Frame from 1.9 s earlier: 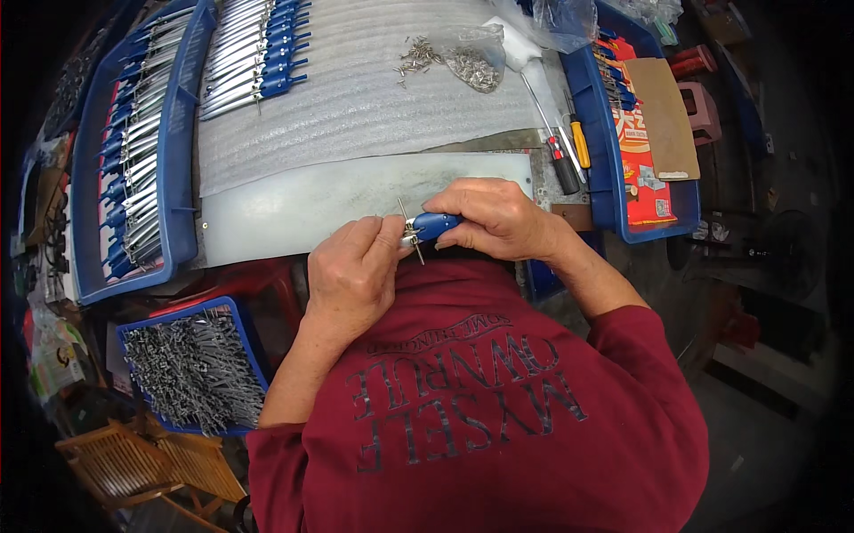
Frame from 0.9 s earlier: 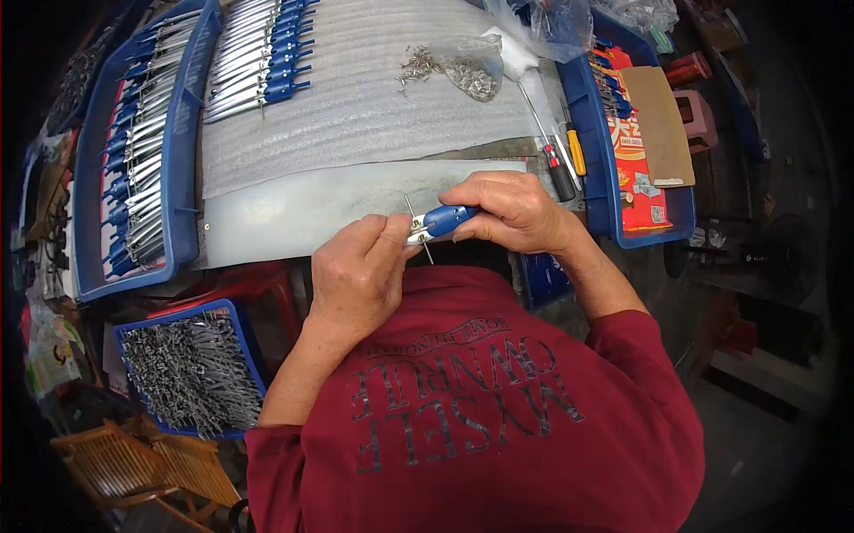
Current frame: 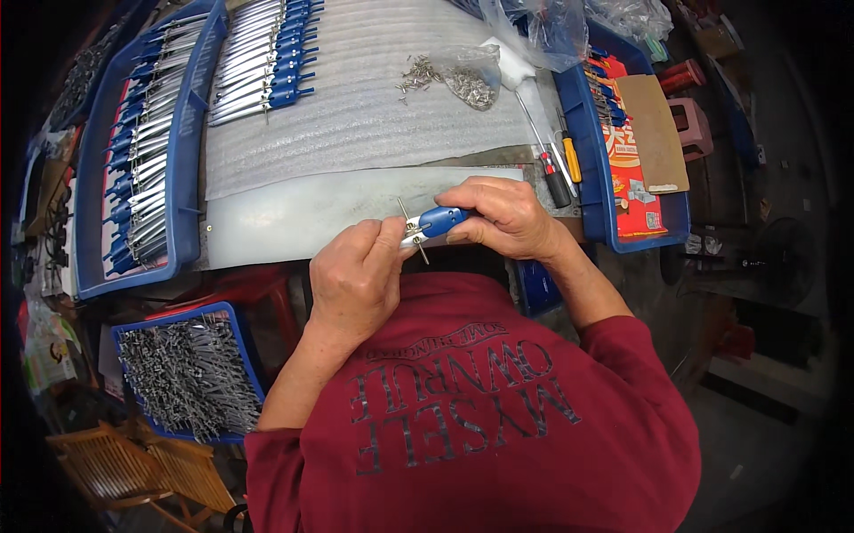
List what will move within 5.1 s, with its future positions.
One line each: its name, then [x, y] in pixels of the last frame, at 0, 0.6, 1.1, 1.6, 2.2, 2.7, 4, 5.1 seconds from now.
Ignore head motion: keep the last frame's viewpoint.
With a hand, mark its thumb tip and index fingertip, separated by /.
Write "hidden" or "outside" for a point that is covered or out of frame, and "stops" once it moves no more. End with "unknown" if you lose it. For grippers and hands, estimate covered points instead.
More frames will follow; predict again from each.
metal drawing compass with blue head: [414, 231] [411, 228] [410, 226] [409, 226] [409, 227] [411, 225] [411, 228] [395, 202]
right hand: [451, 239]/[442, 203] [445, 236]/[436, 200] [445, 233]/[436, 201] [444, 233]/[435, 203] [448, 232]/[436, 200] [449, 231]/[438, 197] [452, 237]/[439, 203] [463, 150]/[458, 135]

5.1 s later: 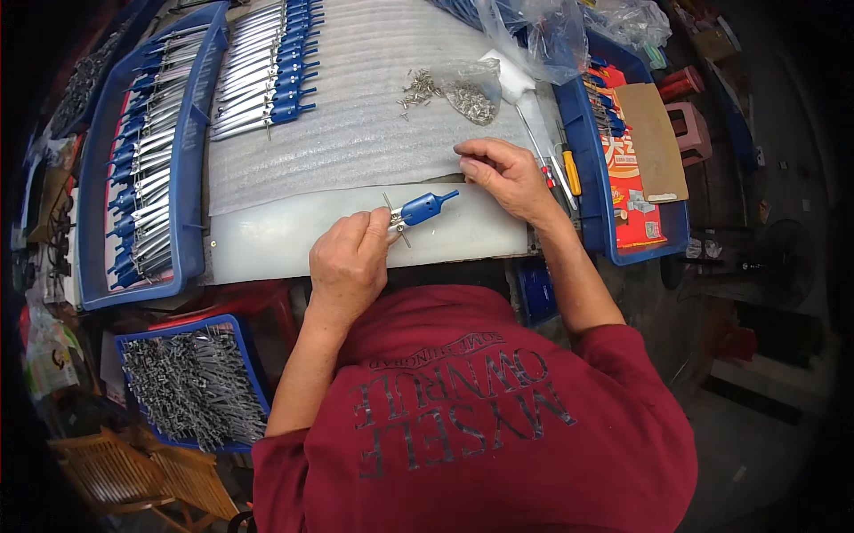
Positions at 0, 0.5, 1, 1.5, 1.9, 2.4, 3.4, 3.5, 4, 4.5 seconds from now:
right hand: [464, 165]/[459, 151] [451, 141]/[449, 136] [428, 107]/[431, 101] [437, 104]/[437, 107] [441, 104]/[443, 103] [430, 187]/[438, 186] [423, 193]/[433, 189] [422, 192]/[432, 187] [428, 171]/[429, 164] [413, 114]/[412, 109]

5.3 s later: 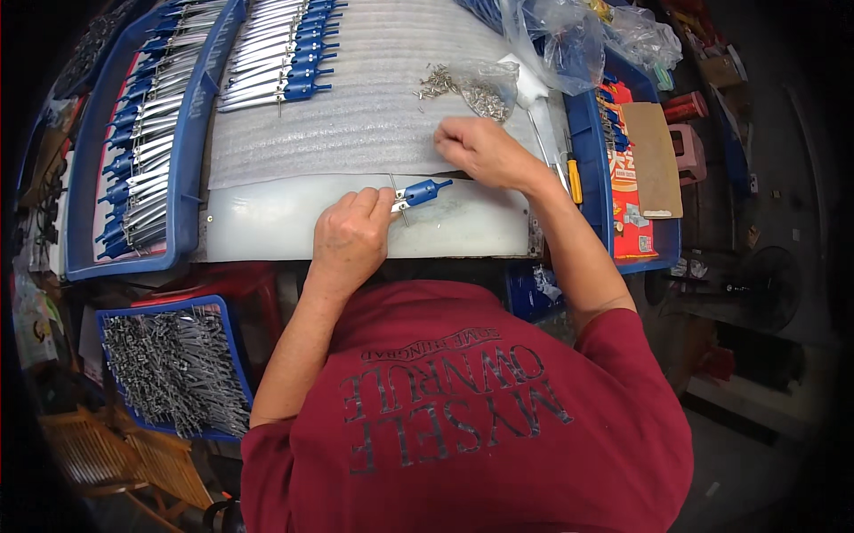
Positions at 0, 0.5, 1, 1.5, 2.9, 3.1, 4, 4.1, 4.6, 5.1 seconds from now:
metal drawing compass with blue head: [400, 199] [401, 199] [401, 199] [400, 199] [406, 202] [406, 211] [274, 110] [275, 109] [281, 106] [270, 113]
left hand: [394, 213]/[386, 203] [392, 212]/[386, 203] [389, 213]/[386, 206] [394, 212]/[386, 202] [398, 219]/[394, 200] [396, 227]/[396, 206] [271, 127]/[271, 111] [270, 125]/[271, 108] [263, 117]/[274, 96] [262, 147]/[263, 140]
right hand: [442, 143]/[446, 142] [440, 192]/[446, 189] [433, 189]/[438, 186] [440, 185]/[450, 177] [439, 178]/[436, 194] [435, 194]/[437, 200] [429, 195]/[427, 183] [429, 195]/[428, 184] [433, 194]/[431, 183] [438, 192]/[432, 182]

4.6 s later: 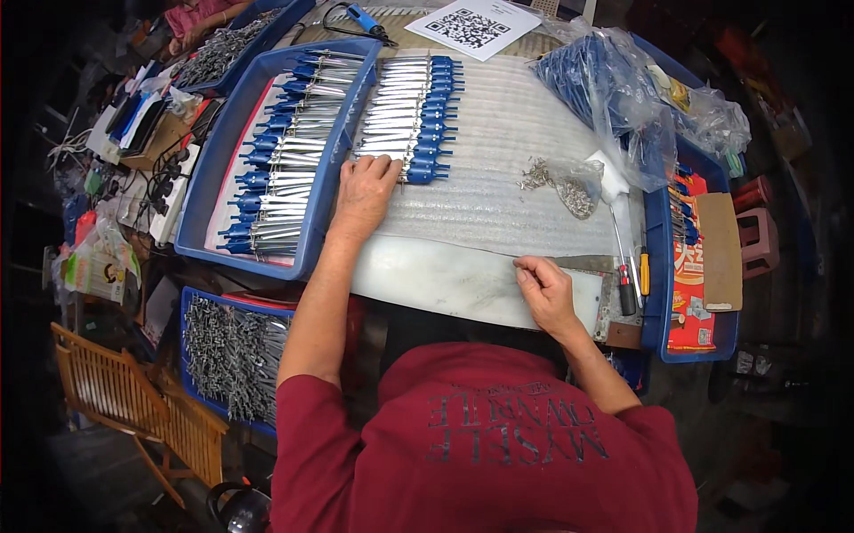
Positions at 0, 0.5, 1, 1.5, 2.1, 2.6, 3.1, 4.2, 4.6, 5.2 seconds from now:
bare metal compass legs with cross screw: hidden hidden hidden hidden hidden [292, 434] [285, 433] [385, 310] [435, 276] [462, 288]
left hand: [385, 182]/[396, 166] [385, 208]/[386, 203] [239, 321]/[231, 317] [267, 381]/[263, 377] [272, 420]/[269, 418] [304, 443]/[285, 431] [282, 438]/[276, 433] [337, 304]/[339, 300] [400, 263]/[412, 240] [456, 282]/[460, 269]
right hand: [519, 273]/[518, 263] [523, 272]/[519, 262] [532, 265]/[528, 254] [536, 261]/[532, 251] [539, 257]/[534, 248] [540, 253]/[534, 246] [537, 254]/[531, 246] [423, 318]/[416, 305] [460, 302]/[454, 318] [489, 285]/[467, 286]

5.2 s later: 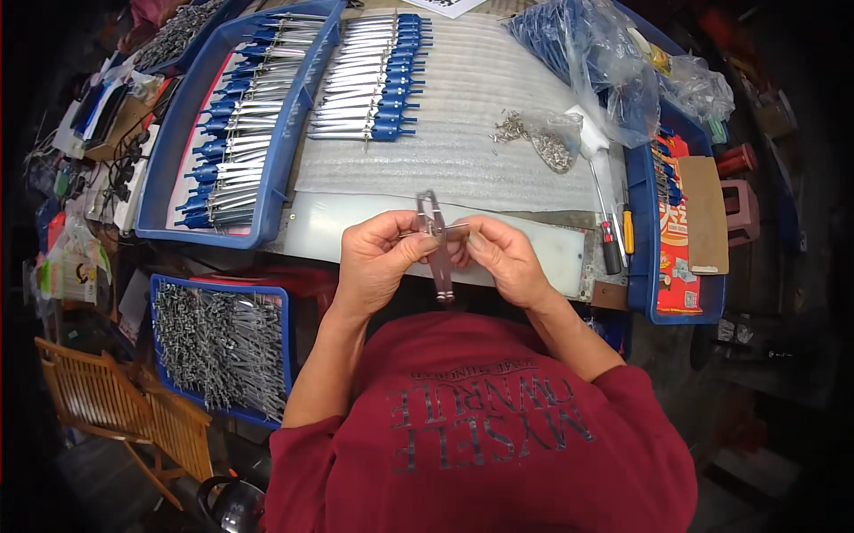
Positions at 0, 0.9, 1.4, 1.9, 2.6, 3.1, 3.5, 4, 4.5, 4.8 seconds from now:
bare metal compass legs with cross screw: [436, 245] [449, 249] [450, 250] [452, 248] [460, 240] [470, 243] stops
left hand: [429, 238]/[433, 224] [444, 242]/[450, 228] [446, 242]/[448, 228] [448, 239]/[449, 223] [457, 251]/[462, 244] [466, 258]/[470, 250] stops
right hand: [467, 240]/[442, 243] [461, 236]/[455, 233] [460, 236]/[458, 236] unknown

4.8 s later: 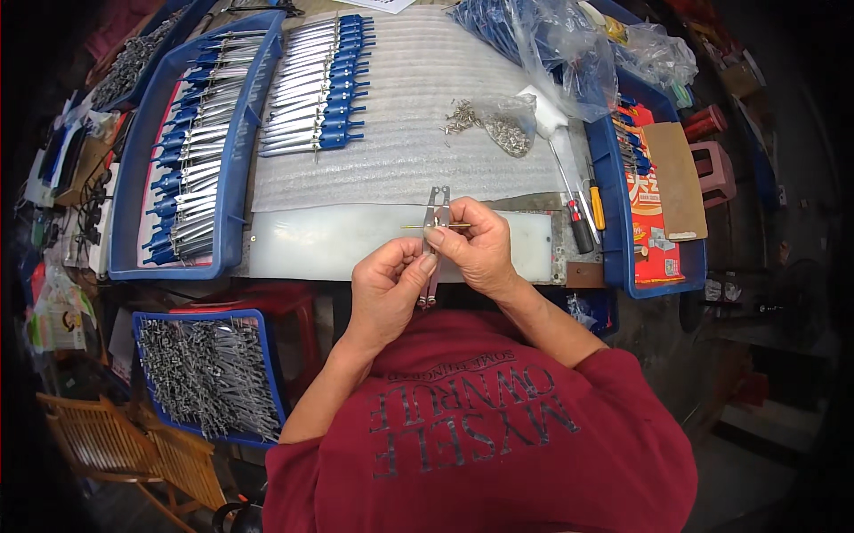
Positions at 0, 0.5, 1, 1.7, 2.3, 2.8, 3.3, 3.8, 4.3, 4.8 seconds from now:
right hand: [429, 234]/[433, 228] [432, 229]/[435, 221] [435, 227]/[437, 225] [449, 216]/[437, 225] [435, 240]/[435, 247] [431, 243]/[431, 251] [432, 240]/[430, 247] [444, 231]/[443, 229] [442, 217]/[449, 221] [443, 215]/[450, 219]

